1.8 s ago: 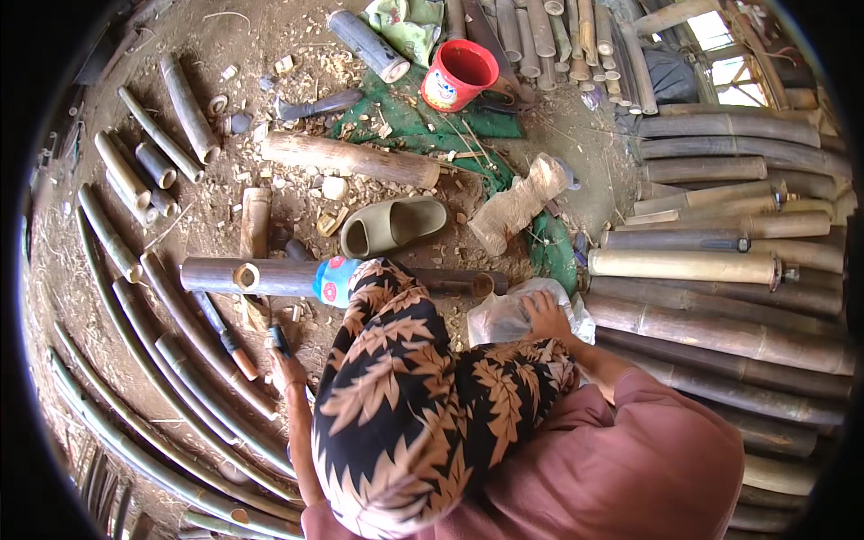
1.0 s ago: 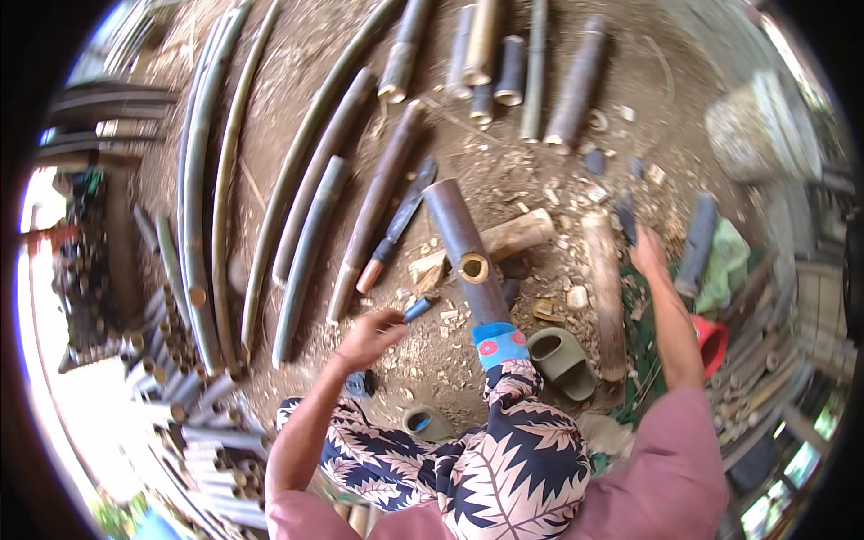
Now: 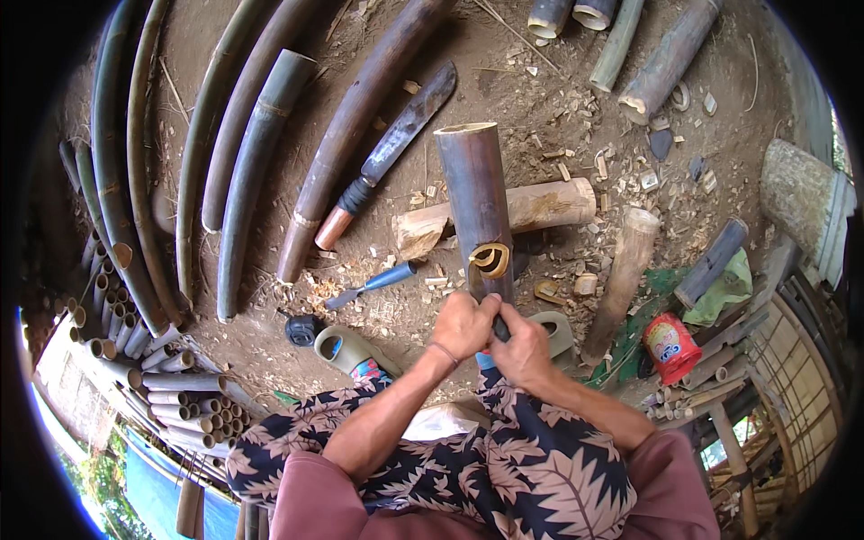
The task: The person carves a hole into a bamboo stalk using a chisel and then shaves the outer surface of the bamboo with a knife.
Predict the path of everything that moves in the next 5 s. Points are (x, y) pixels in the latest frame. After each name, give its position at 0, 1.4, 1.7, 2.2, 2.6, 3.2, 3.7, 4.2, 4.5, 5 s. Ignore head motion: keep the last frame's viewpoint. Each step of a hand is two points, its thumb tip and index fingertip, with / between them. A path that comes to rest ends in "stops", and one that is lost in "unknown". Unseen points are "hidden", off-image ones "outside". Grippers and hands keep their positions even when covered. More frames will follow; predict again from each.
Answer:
short carving knife with dark handle: (497, 324) (487, 284) (440, 317) (471, 302) (513, 316) (511, 318) (462, 325) (458, 308) (466, 276) (508, 323)
left hand: (499, 291)/(498, 311) (431, 304)/(430, 286) (426, 352)/(417, 335) (422, 314)/(421, 301) (496, 367)/(484, 350) (502, 367)/(485, 339) (422, 355)/(422, 333) (465, 341)/(457, 323) (435, 286)/(429, 271) (501, 381)/(455, 355)
right hand: (488, 331)/(492, 305) (493, 262)/(474, 266) (444, 290)/(431, 312) (485, 285)/(460, 289) (503, 293)/(490, 302) (504, 293)/(492, 301) (477, 302)/(460, 308) (455, 299)/(459, 302) (484, 261)/(470, 254) (511, 316)/(494, 293)

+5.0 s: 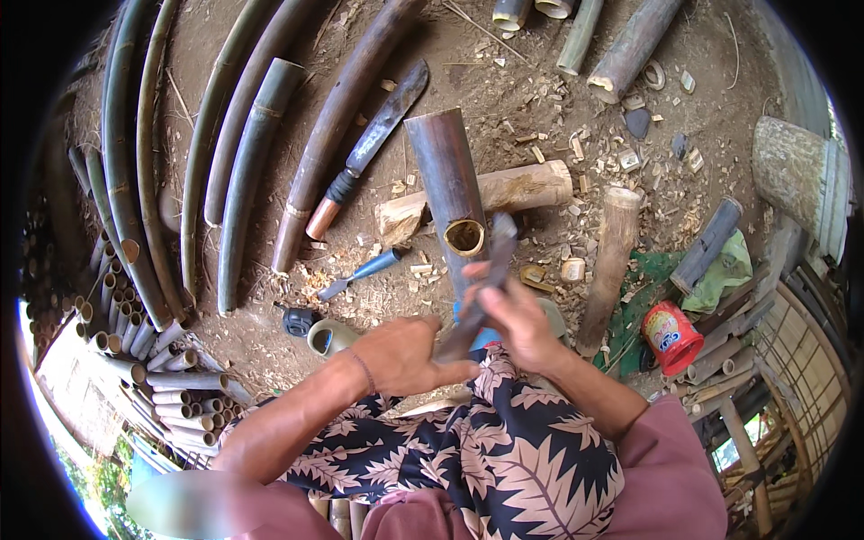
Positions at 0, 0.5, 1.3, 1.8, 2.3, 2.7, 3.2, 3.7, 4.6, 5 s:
short carving knife with dark handle: (479, 297) (508, 255) (516, 214) (494, 294) (544, 276) (476, 312) (489, 297) (505, 255) (439, 302) (431, 252)
left hand: (475, 357)/(434, 337) (501, 243)/(517, 261) (455, 233)/(480, 230) (488, 274)/(503, 295) (502, 260)/(532, 253) (475, 286)/(490, 288) (481, 274)/(495, 293) (503, 244)/(520, 260) (443, 347)/(429, 319) (388, 266)/(384, 255)
right hand: (483, 291)/(469, 272) (522, 274)/(517, 248) (496, 257)/(496, 246) (500, 306)/(497, 280) (537, 296)/(532, 263) (490, 335)/(486, 300) (501, 318)/(496, 286) (528, 273)/(515, 247) (439, 284)/(444, 302) (468, 231)/(446, 234)

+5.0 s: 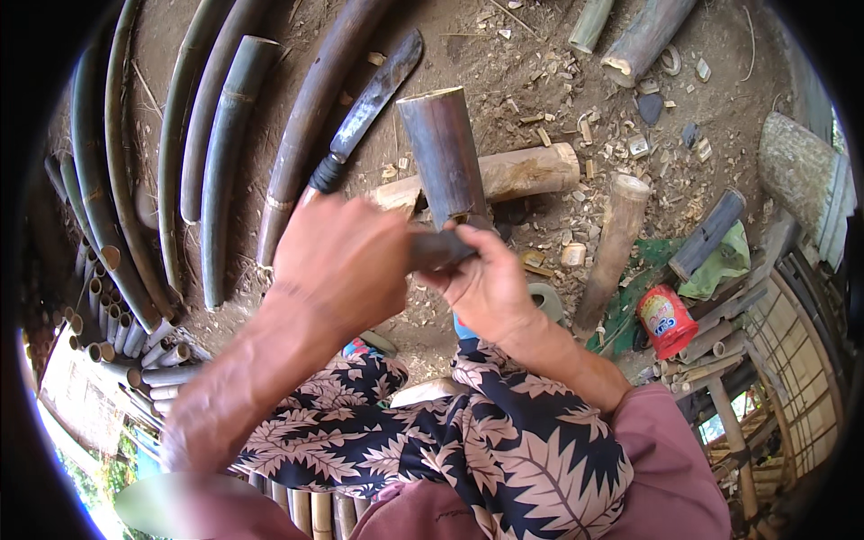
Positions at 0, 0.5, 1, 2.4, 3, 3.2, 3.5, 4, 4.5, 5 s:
short carving knife with dark handle: (432, 250) (403, 295) (463, 303) (431, 291) (446, 264) (472, 317) (518, 275) (511, 202) (511, 273) (479, 287)
left hand: (385, 267)/(380, 255) (372, 312)/(377, 291) (447, 328)/(440, 306) (445, 317)/(433, 303) (416, 268)/(396, 271) (469, 353)/(426, 340) (522, 242)/(516, 285) (445, 232)/(474, 233) (504, 259)/(525, 278) (475, 253)/(473, 289)
right hand: (471, 225)/(447, 229) (437, 276)/(422, 277) (468, 267)/(456, 275) (432, 272)/(434, 281) (466, 236)/(437, 246) (481, 286)/(457, 275) (518, 286)/(519, 260) (495, 248)/(500, 243) (528, 286)/(518, 268) (484, 310)/(481, 271)

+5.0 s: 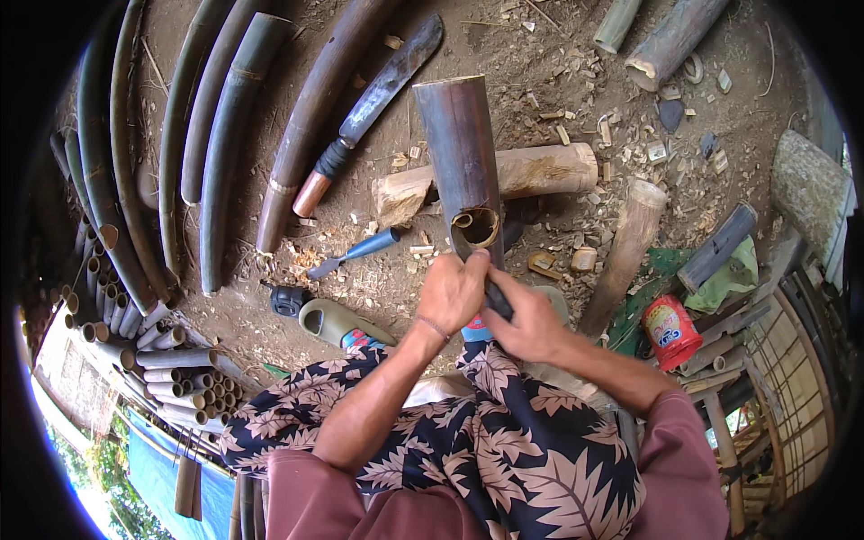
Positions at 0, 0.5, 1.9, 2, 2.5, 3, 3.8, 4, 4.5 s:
short carving knife with dark handle: (489, 289) (521, 281) (524, 200) (533, 278) (676, 191) (669, 316) stops
dark gray-green bamboo tube: (225, 146) (225, 146) (225, 146) (225, 146) (226, 155) (216, 150) (764, 517) (742, 502) outside
left hand: (484, 252)/(479, 289) (512, 257)/(533, 255) (451, 240)/(490, 246) (391, 223)/(383, 212) (246, 156)/(215, 149) (147, 198)/(211, 132) unknown
right hand: (490, 311)/(489, 271) (547, 301)/(536, 272) (511, 220)/(505, 207) (558, 260)/(550, 243) (666, 215)/(684, 194) (567, 318)/(589, 283) (487, 325)/(501, 265) (497, 294)/(513, 229) unknown

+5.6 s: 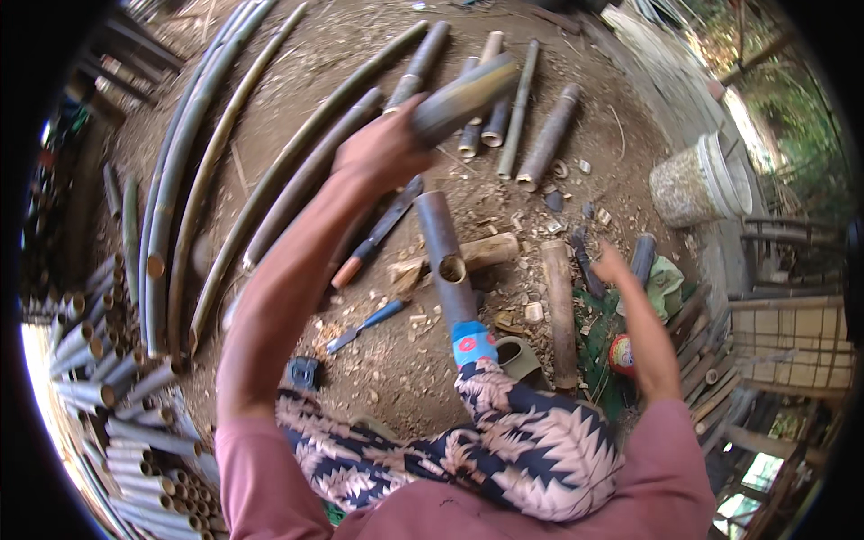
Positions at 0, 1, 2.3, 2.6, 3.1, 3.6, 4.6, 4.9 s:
short carving knife with dark handle: (586, 263) (477, 305) (465, 334) (460, 334) (460, 242) (426, 346) (403, 325) (455, 351)
dark gray-green bamboo tube: (398, 142) (271, 247) stops
left hand: (429, 157)/(419, 107) (472, 276)/(479, 297) (457, 304)/(470, 324) (451, 298)/(456, 323) (432, 275)/(464, 275) (428, 364)/(412, 349) (374, 321)/(381, 312) (458, 362)/(448, 355)
right hand: (590, 261)/(599, 238) (486, 302)/(479, 293) (472, 322)/(464, 314) (459, 324)/(457, 312) (454, 269)/(458, 264) (426, 312)/(424, 329) (426, 299)/(413, 306) (445, 309)/(444, 318)

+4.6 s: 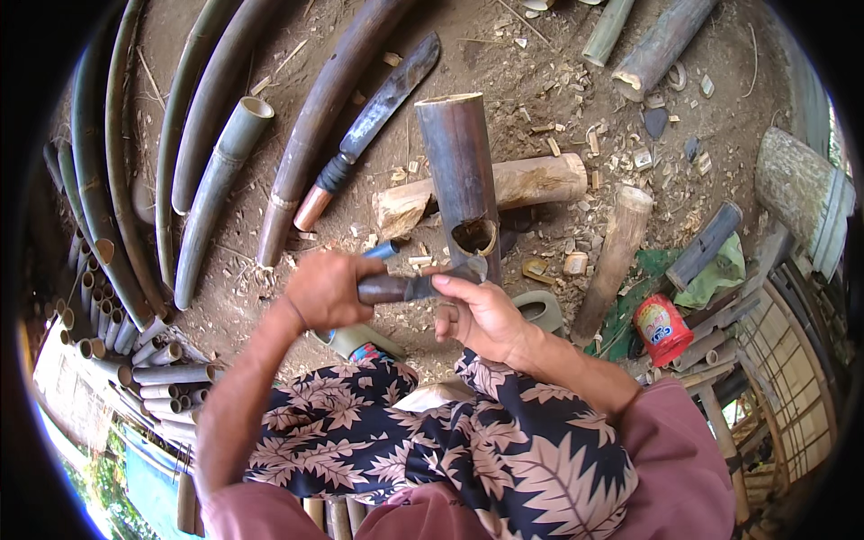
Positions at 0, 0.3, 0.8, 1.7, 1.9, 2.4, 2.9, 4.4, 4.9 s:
short carving knife with dark handle: (412, 286) (477, 303) (422, 302) (493, 296) (465, 293) (429, 192) (549, 267) (539, 238) (571, 309)
left hand: (369, 306)/(378, 284) (478, 342)/(467, 321) (382, 322)/(388, 302) (497, 339)/(482, 297) (469, 335)/(454, 301) (422, 225)/(410, 228) (529, 328)/(531, 308) (526, 295)/(542, 273) (563, 353)/(536, 313)
right hand: (445, 277)/(425, 277) (473, 280)/(470, 280) (455, 283)/(434, 284) (487, 271)/(483, 278) (457, 287)/(457, 291) (490, 229)/(460, 226) (551, 295)/(539, 258) (511, 260)/(524, 242) (557, 312)/(556, 290)

